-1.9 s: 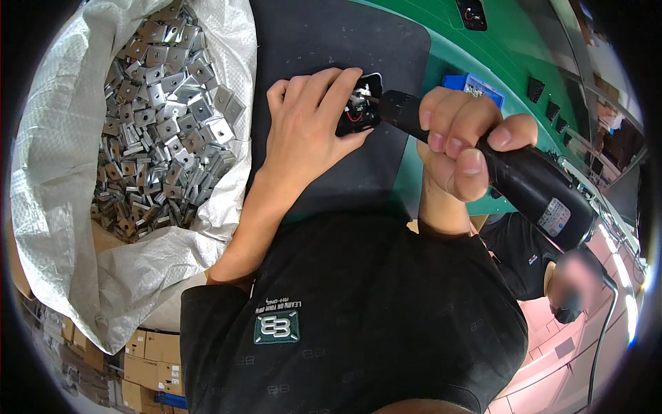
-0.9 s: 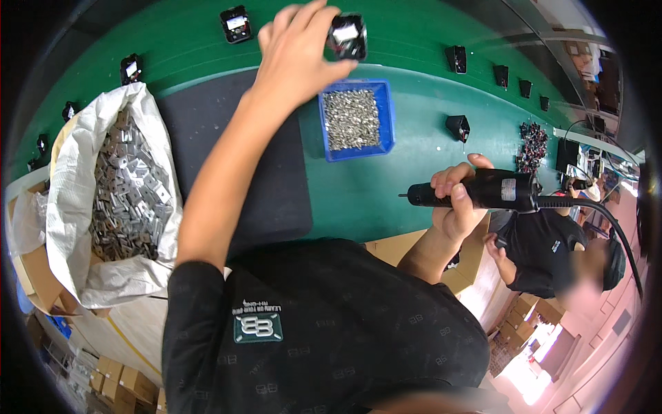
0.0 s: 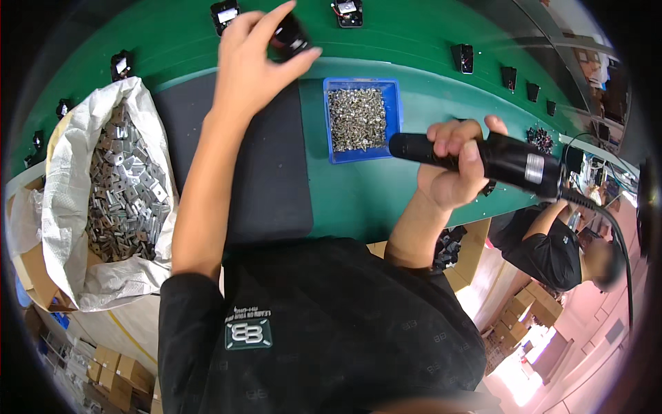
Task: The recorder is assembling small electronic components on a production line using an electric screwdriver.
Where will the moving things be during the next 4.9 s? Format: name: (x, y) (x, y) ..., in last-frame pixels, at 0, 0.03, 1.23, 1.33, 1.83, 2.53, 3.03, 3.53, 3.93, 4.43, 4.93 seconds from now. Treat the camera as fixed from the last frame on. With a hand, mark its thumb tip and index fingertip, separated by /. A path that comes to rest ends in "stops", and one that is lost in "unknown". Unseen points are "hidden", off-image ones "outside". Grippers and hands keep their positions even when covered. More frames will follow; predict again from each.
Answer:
black electric screwdriver: (486, 157) (484, 152) (475, 163) (475, 166) (473, 173) (476, 183) (475, 187) (471, 187) (468, 191) (455, 192) (426, 211)
black plastic housing: (290, 39) (276, 54) (237, 150) (237, 150) (237, 150) (237, 150) (237, 150) (240, 146) (248, 151) stops
small metal bracket: hidden hidden hidden hidden (164, 199) (214, 154) (230, 153) (238, 141) (246, 142) (248, 144) (244, 150)
left hand: (305, 55)/(290, 4) (296, 71)/(279, 17) (170, 191)/(152, 187) (173, 194)/(155, 189) (171, 200)/(161, 196) (204, 163)/(198, 156) (226, 159)/(220, 150) (236, 150)/(232, 133) (242, 147)/(239, 126) (243, 151)/(242, 130) (282, 211)/(273, 185)
right hand: (468, 153)/(493, 116) (466, 144)/(489, 108) (495, 169)/(509, 135) (494, 173)/(510, 138) (493, 181)/(508, 142) (492, 194)/(512, 153) (485, 198)/(511, 151) (480, 197)/(506, 149) (476, 203)/(504, 150) (470, 212)/(495, 147) (475, 266)/(502, 189)

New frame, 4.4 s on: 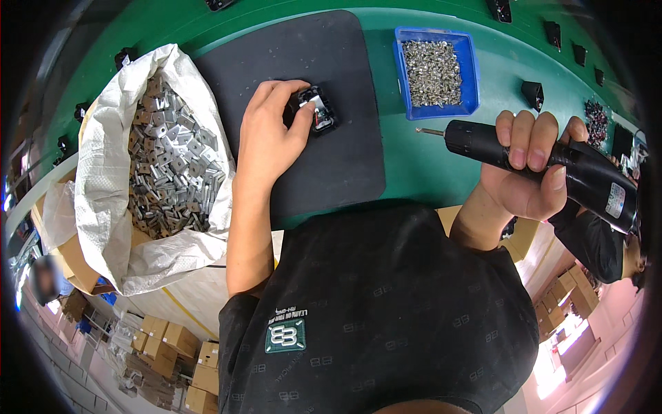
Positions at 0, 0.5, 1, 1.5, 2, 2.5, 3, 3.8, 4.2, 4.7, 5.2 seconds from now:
black electric screwdriver: (545, 160) (529, 178) (516, 192) (508, 179) (450, 109) (415, 97) (403, 94) (372, 103) (560, 129) (509, 43) (501, 71)
black plastic housing: (316, 110) (312, 107) (312, 107) (312, 107) (321, 114) (323, 112) (325, 110) (323, 110) (316, 110) (275, 74) outside
small metal bracket: (311, 100) (311, 105) (311, 105) (311, 105) (318, 107) (320, 106) (322, 103) (316, 103) (312, 103) (281, 69) hidden
left hand: (307, 107)/(304, 85) (357, 171)/(349, 141) (369, 172)/(363, 160) (355, 164)/(331, 135) (337, 133)/(309, 79) (339, 129)/(317, 81) (341, 129)/(320, 82) (342, 129)/(323, 83) (332, 126)/(307, 80) (303, 81)/(263, 46) outside
right hand: (559, 184)/(581, 118) (570, 244)/(602, 165) (552, 253)/(585, 170) (544, 235)/(580, 136) (420, 111)/(452, 37) (373, 106)/(405, 35) (369, 109)/(399, 34) (335, 140)/(330, 94) (519, 144)/(527, 37) (488, 57)/(494, 36) (484, 95)/(512, 59)

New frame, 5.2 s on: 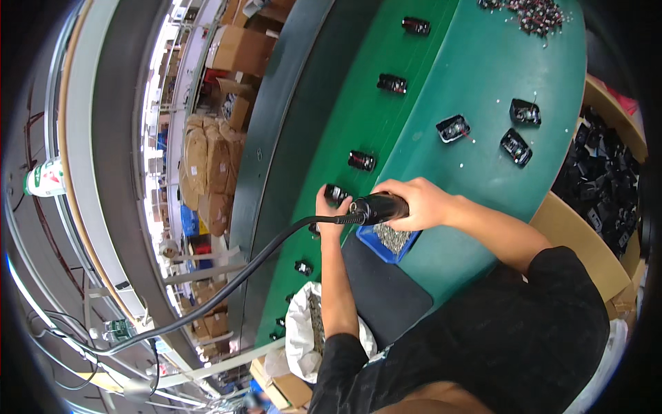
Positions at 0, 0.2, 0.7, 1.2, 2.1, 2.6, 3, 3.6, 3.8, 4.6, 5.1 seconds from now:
black electric screwdriver: (381, 208) (383, 221) (385, 227) (397, 196) (436, 148) (457, 210) (397, 188) (378, 199) (379, 199) (378, 235) (376, 244)
black plastic housing: (361, 160) (361, 160) (365, 160) (367, 159) (382, 286) (376, 284) (376, 284) (376, 284) (376, 284) (380, 280) (378, 279)
small metal bracket: hidden hidden hidden hidden hidden hidden (354, 308) (350, 304) (350, 302) (377, 280) (376, 276)
left hand: (347, 200)/(324, 189) (362, 191)/(331, 173) (377, 170)/(358, 154) (381, 169)/(371, 158) (401, 290)/(372, 274) (364, 304)/(357, 305) (356, 309)/(352, 306) (351, 307)/(348, 304) (352, 306)/(347, 304) (381, 282)/(373, 280) (379, 280)/(371, 280)
right hand: (391, 225)/(376, 196) (401, 228)/(384, 203) (399, 233)/(381, 208) (402, 218)/(391, 187) (421, 161)/(413, 134) (439, 217)/(437, 186) (384, 193)/(377, 162) (371, 200)/(356, 173) (371, 198)/(355, 171) (378, 239)/(357, 208) (377, 248)/(357, 218)

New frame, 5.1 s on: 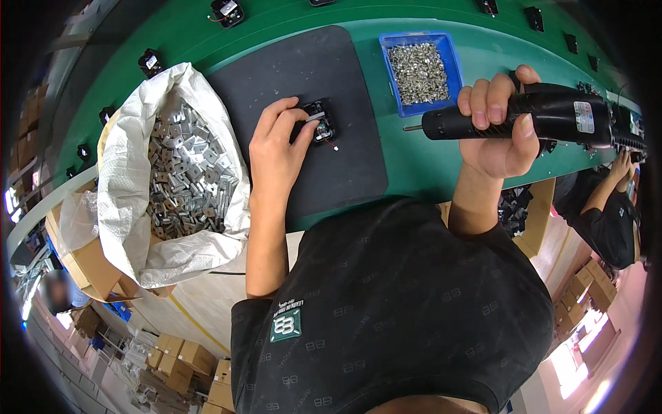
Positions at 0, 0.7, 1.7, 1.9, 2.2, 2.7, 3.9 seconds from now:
black electric screwdriver: (522, 117) (524, 129) (507, 160) (502, 168) (497, 172) (493, 172) (395, 96)
left hand: (310, 124)/(301, 116) (328, 135)/(320, 108) (381, 173)/(372, 157) (379, 173)/(368, 159) (375, 170)/(365, 158) (372, 169)/(362, 157) (341, 145)/(311, 101)
right hand: (531, 127)/(522, 63) (547, 142)/(536, 70) (547, 199)/(546, 124) (545, 214)/(549, 136) (540, 224)/(549, 144) (538, 220)/(550, 132) (356, 99)/(382, 46)

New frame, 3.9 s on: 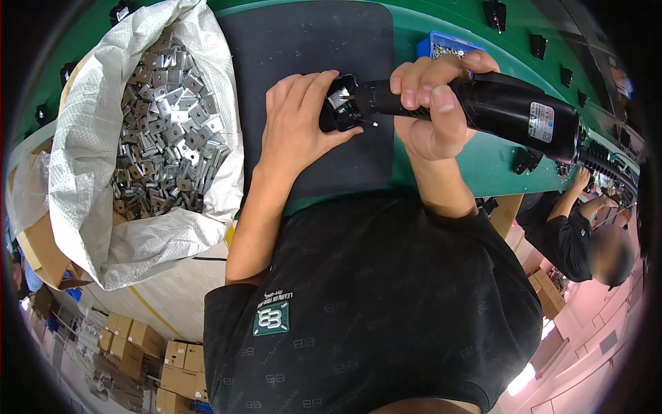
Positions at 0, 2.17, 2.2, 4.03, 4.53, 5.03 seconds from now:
black electric screwdriver: (474, 103) (467, 95) (468, 98) (490, 99) (498, 108) (468, 100)
black plastic housing: (342, 103) outside outside outside stops
small metal bracket: (339, 98) outside outside outside stops
left hand: (351, 128)/(337, 74) (372, 19)/outside (376, 9)/outside unknown
right hand: (433, 91)/(472, 52) (452, 120)/(461, 89) (452, 125)/(465, 91) (466, 114)/(480, 88) (472, 118)/(481, 101) (452, 123)/(473, 95)

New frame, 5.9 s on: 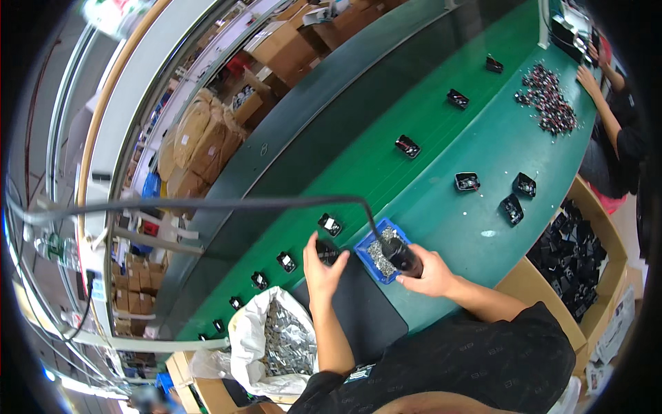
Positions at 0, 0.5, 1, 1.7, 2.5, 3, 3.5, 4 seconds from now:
black electric screwdriver: (401, 257) (408, 250) (424, 205) (429, 197) (439, 206) (421, 223) (417, 225) (418, 236)
black plastic housing: (327, 252) (356, 309) (349, 312) stops
small metal bracket: hidden hidden hidden hidden hidden (297, 327) (301, 320) (348, 312)
left hand: (346, 254)/(315, 235) (372, 318)/(345, 291) (303, 326)/(284, 326) (315, 326)/(304, 327) (306, 331)/(302, 328) (304, 327)/(295, 323) (300, 325)/(298, 323) (347, 316)/(341, 314)
right hand: (399, 281)/(399, 255) (397, 265)/(392, 246) (409, 207)/(410, 180) (417, 195)/(416, 171) (427, 203)/(431, 176) (407, 223)/(408, 192) (404, 223)/(404, 191) (409, 234)/(408, 201)

